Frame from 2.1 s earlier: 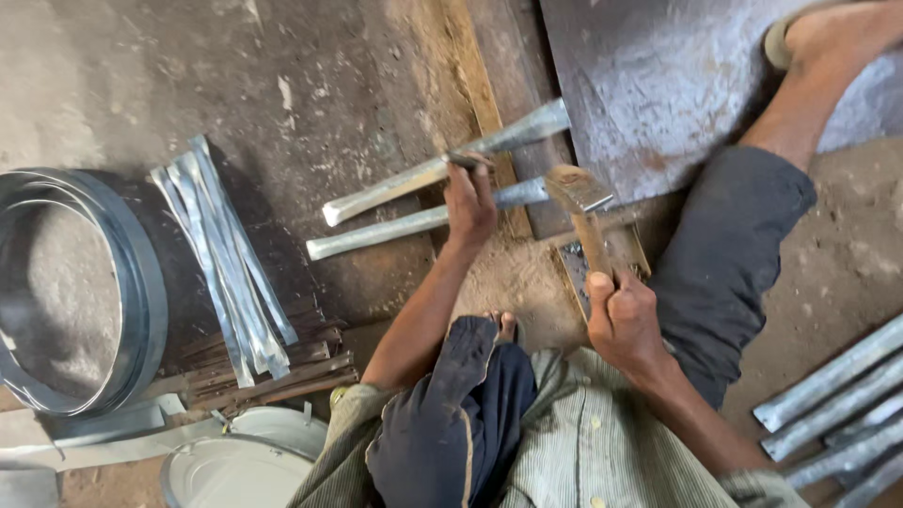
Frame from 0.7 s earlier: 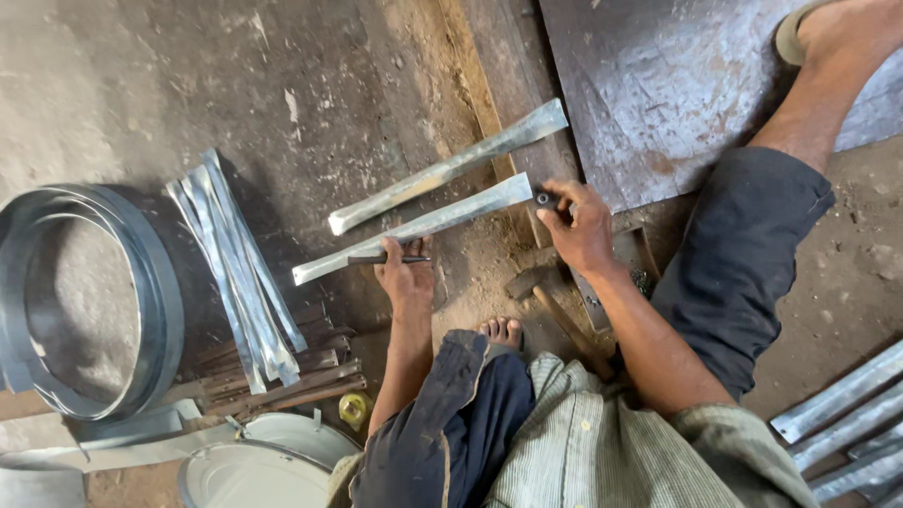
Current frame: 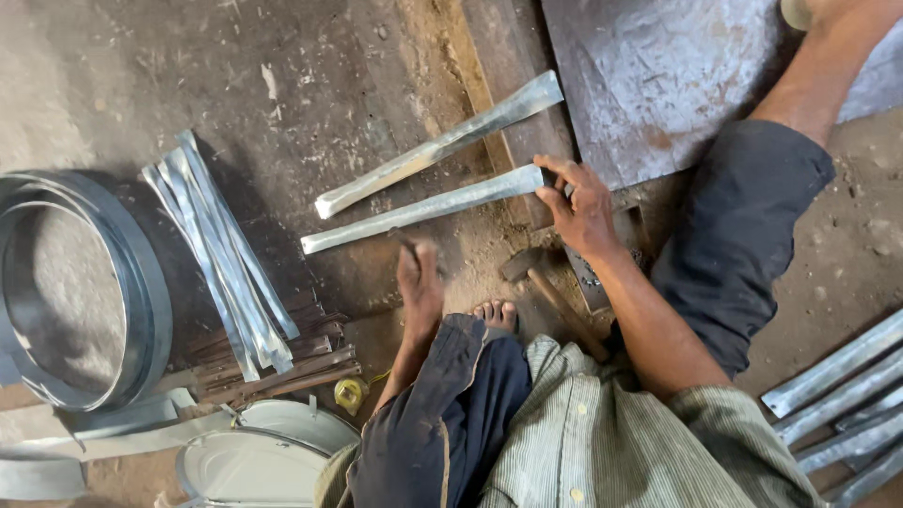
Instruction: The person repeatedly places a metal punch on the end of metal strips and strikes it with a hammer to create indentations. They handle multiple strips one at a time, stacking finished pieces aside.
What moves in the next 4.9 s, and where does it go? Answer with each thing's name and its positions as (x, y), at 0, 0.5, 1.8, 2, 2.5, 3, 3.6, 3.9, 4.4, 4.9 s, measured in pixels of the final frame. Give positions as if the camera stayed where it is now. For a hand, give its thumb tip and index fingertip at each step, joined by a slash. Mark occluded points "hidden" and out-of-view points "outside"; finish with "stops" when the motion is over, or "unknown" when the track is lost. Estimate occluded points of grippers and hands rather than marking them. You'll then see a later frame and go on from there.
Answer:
wooden-handled hammer: (545, 286) (545, 286) (631, 162) (889, 345) (645, 188) (588, 207) (593, 220) (541, 282) stops
dark metal punch: (412, 248) (508, 165) (541, 165) (547, 171) (545, 174) (482, 154) (455, 161) (267, 149) (386, 161) (450, 166)
folded silver metal strip: (423, 210) (419, 211) (414, 215) (414, 215) (414, 215) (414, 215) (421, 217) (300, 208) outside (888, 364)
left hand: (427, 249)/(430, 243) (523, 175)/(524, 172) (532, 182)/(533, 159) (544, 182)/(547, 159) (537, 187)/(537, 170) (498, 169)/(500, 159) (461, 176)/(442, 156) (313, 169)/(330, 167) (410, 145)/(417, 146) (446, 150)/(446, 108)
right hand: (537, 188)/(540, 163) (536, 189)/(539, 159) (674, 255)/(700, 272) (707, 305)/(702, 292) (644, 266)/(658, 289) (593, 265)/(604, 280) (598, 277)/(618, 301) (563, 302)/(574, 288) (824, 166)/(848, 144) unknown

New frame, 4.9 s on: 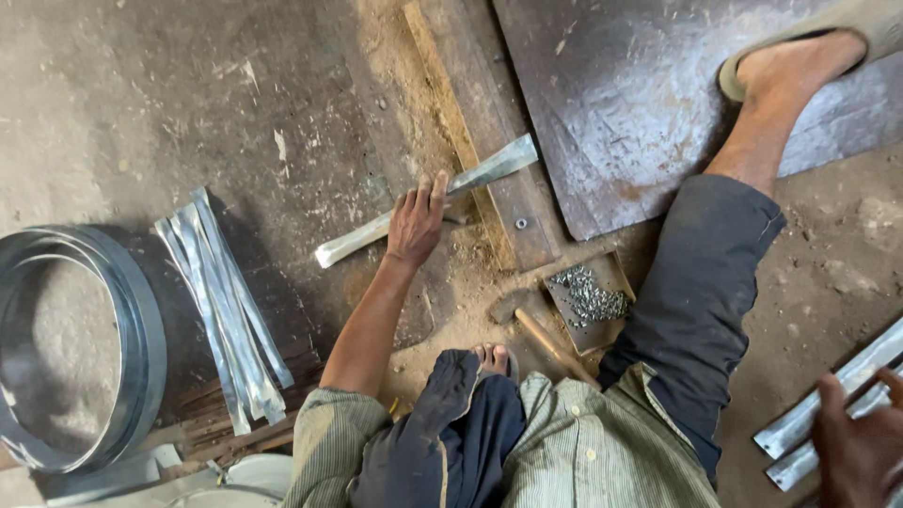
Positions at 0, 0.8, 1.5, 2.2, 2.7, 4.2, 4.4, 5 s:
wooden-handled hammer: (533, 326) (533, 326) (533, 326) (533, 326) (533, 326) (563, 236) (721, 251) (564, 311)
dark metal punch: (446, 217) (427, 243) (441, 272) (427, 261) (495, 212) (521, 223) (533, 209) (372, 242)
folded silver metal strip: (427, 203) (401, 225) (415, 257) stops
left hand: (442, 205)/(442, 169) (424, 222)/(431, 194) (435, 258)/(448, 227) (444, 247)/(437, 264) (506, 219)/(505, 209) (519, 216)/(521, 205) (519, 221)/(522, 210) (402, 231)/(398, 225)

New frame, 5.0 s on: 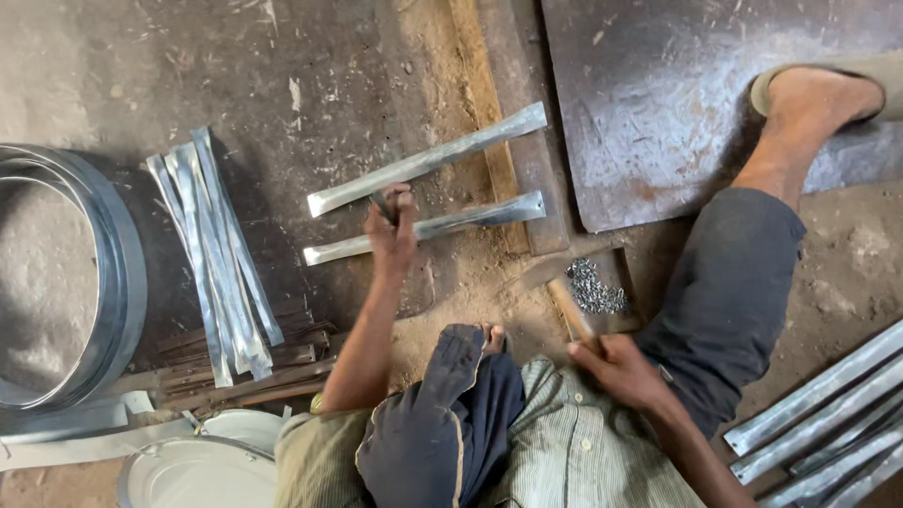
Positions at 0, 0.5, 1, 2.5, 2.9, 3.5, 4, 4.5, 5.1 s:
wooden-handled hammer: (564, 299) (537, 309) (537, 309) (527, 308) (606, 253) (599, 277) (595, 290) (530, 309) (532, 308)
dark metal punch: (384, 207) (285, 215) (395, 248) (516, 190) (522, 194) (549, 191) (551, 206) (434, 199) (457, 173)
folded silver metal strip: (427, 229) (283, 182) (425, 225) (422, 226) (422, 226) (422, 226) (422, 226) (425, 226) (386, 153)
left hand: (415, 201)/(413, 194) (314, 208)/(327, 202) (395, 226)/(403, 226) (528, 202)/(529, 190) (527, 206)/(532, 191) (541, 201)/(544, 186) (536, 202)/(550, 198) (443, 199)/(429, 196) (449, 167)/(461, 197)
right hand: (569, 343)/(586, 364) (568, 285)/(577, 270) (544, 229)/(549, 193) (526, 338)/(546, 348) (612, 300)/(615, 301) (735, 303)/(734, 311) (594, 343)/(605, 363) (542, 346)/(556, 348) (544, 310)/(549, 291)

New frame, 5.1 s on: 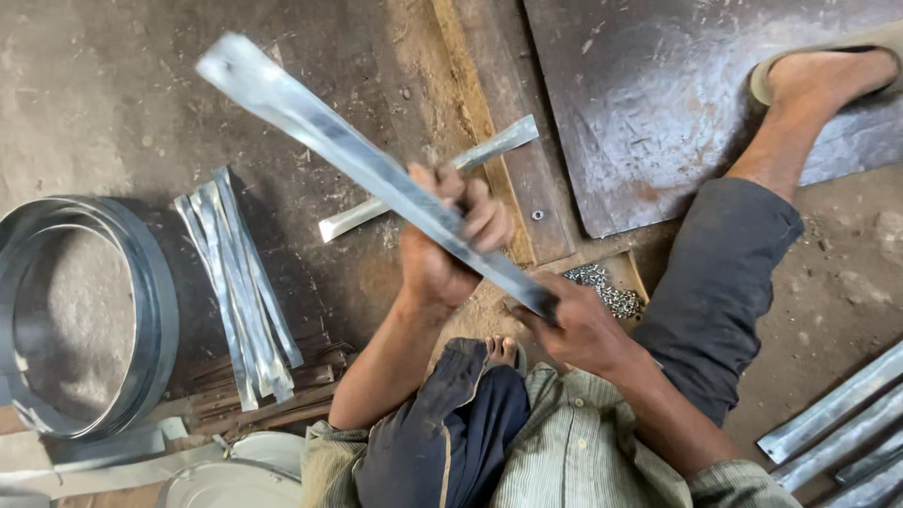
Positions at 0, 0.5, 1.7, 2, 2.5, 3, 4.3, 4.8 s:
wooden-handled hammer: (542, 318) (542, 317) (542, 317) (542, 317) (542, 317) (540, 310) (714, 219) (609, 206)
dark metal punch: (440, 190) (465, 180) (460, 251) (424, 224) (507, 198) (509, 197) (547, 198) (540, 200)
folded silver metal strip: (381, 176) (850, 378) hidden hidden hidden hidden hidden hidden
folded silver metal strip: (430, 179) (428, 184) (430, 251) stops
left hand: (432, 185)/(446, 213) (464, 168)/(465, 134) (462, 241)/(465, 215) (451, 215)/(453, 222) (525, 205)/(521, 197) (527, 207)/(521, 198) (538, 209)/(539, 197) (534, 211)/(536, 196)
right hand: (546, 319)/(550, 300) outside (539, 230)/(536, 202) (541, 225)/(539, 200) (552, 236)/(558, 207) (552, 344)/(565, 351) (657, 284)/(658, 287) (627, 259)/(645, 283)

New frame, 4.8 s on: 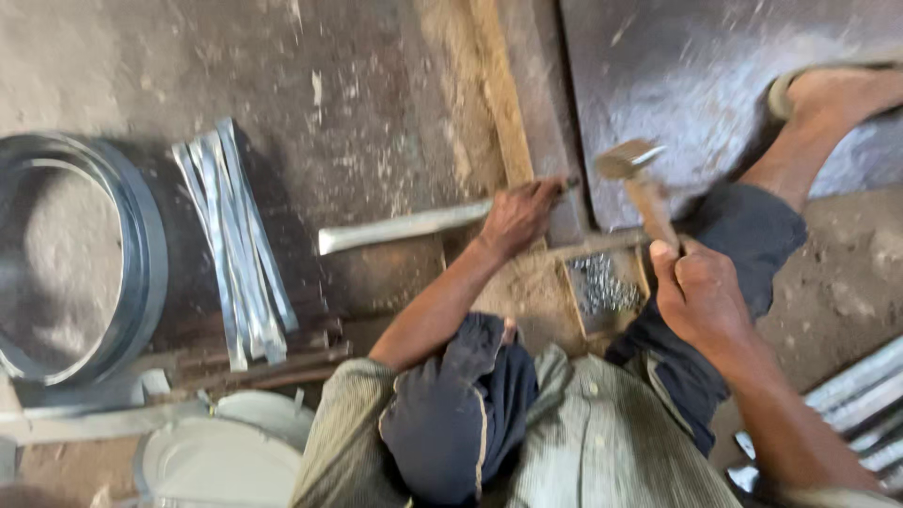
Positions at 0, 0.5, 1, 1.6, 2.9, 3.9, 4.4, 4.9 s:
wooden-handled hammer: (642, 193) (553, 299) (544, 305) (550, 306) (550, 306) (708, 229) (662, 222) (622, 216)
dark metal punch: (563, 185) (422, 168) (415, 204) (405, 242) (530, 180) (557, 194) (563, 192) (554, 194)
folded silver metal strip: (435, 220) (435, 220) (444, 201) (434, 218) stops
left hand: (556, 195)/(559, 180) (462, 170)/(460, 162) (412, 200)/(419, 194) (400, 218)/(407, 214) (543, 190)/(541, 179) (549, 204)/(557, 187) (551, 204)/(560, 186) (548, 202)/(553, 188)
right hand: (651, 249)/(664, 275) (557, 345)/(563, 364) (558, 331)/(563, 331) (559, 209)/(565, 194) (552, 214)/(561, 183) (690, 312)/(687, 320) (734, 273)/(735, 298) (658, 272)/(664, 286)

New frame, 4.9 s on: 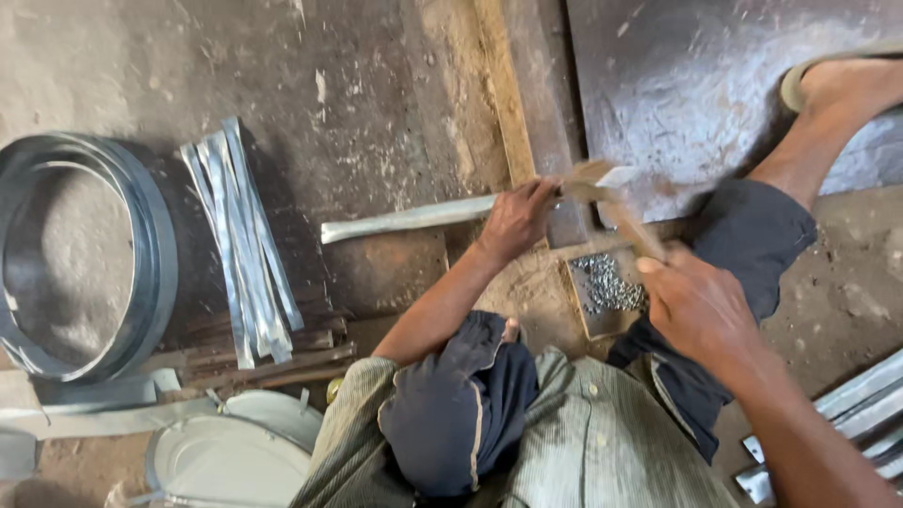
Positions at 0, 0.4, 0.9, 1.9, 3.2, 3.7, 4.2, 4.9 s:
wooden-handled hammer: (621, 214) (576, 298) (551, 302) stops
dark metal punch: (555, 192) (417, 180) (411, 193) hidden hidden hidden (526, 273) hidden
folded silver metal strip: (436, 214) (436, 214) (461, 163) hidden hidden hidden hidden hidden
bundle of silver metal strips: (241, 247) (241, 247) (241, 247) (233, 236) (242, 228) (378, 213) (403, 188) (400, 193)
left hand: (549, 200)/(554, 186) (452, 176)/(451, 179) (423, 177)/(429, 182) (253, 243)/(235, 241) (265, 253)/(240, 252) (354, 225)/(357, 191) (520, 269)/(529, 247) (436, 181)/(435, 156)
right hand: (657, 271)/(664, 286) (579, 345)/(585, 363) (556, 317)/(561, 290) (672, 328)/(682, 312) (732, 342)/(724, 370) (733, 336)/(727, 366) (565, 295)/(578, 266) (614, 302)/(618, 301)

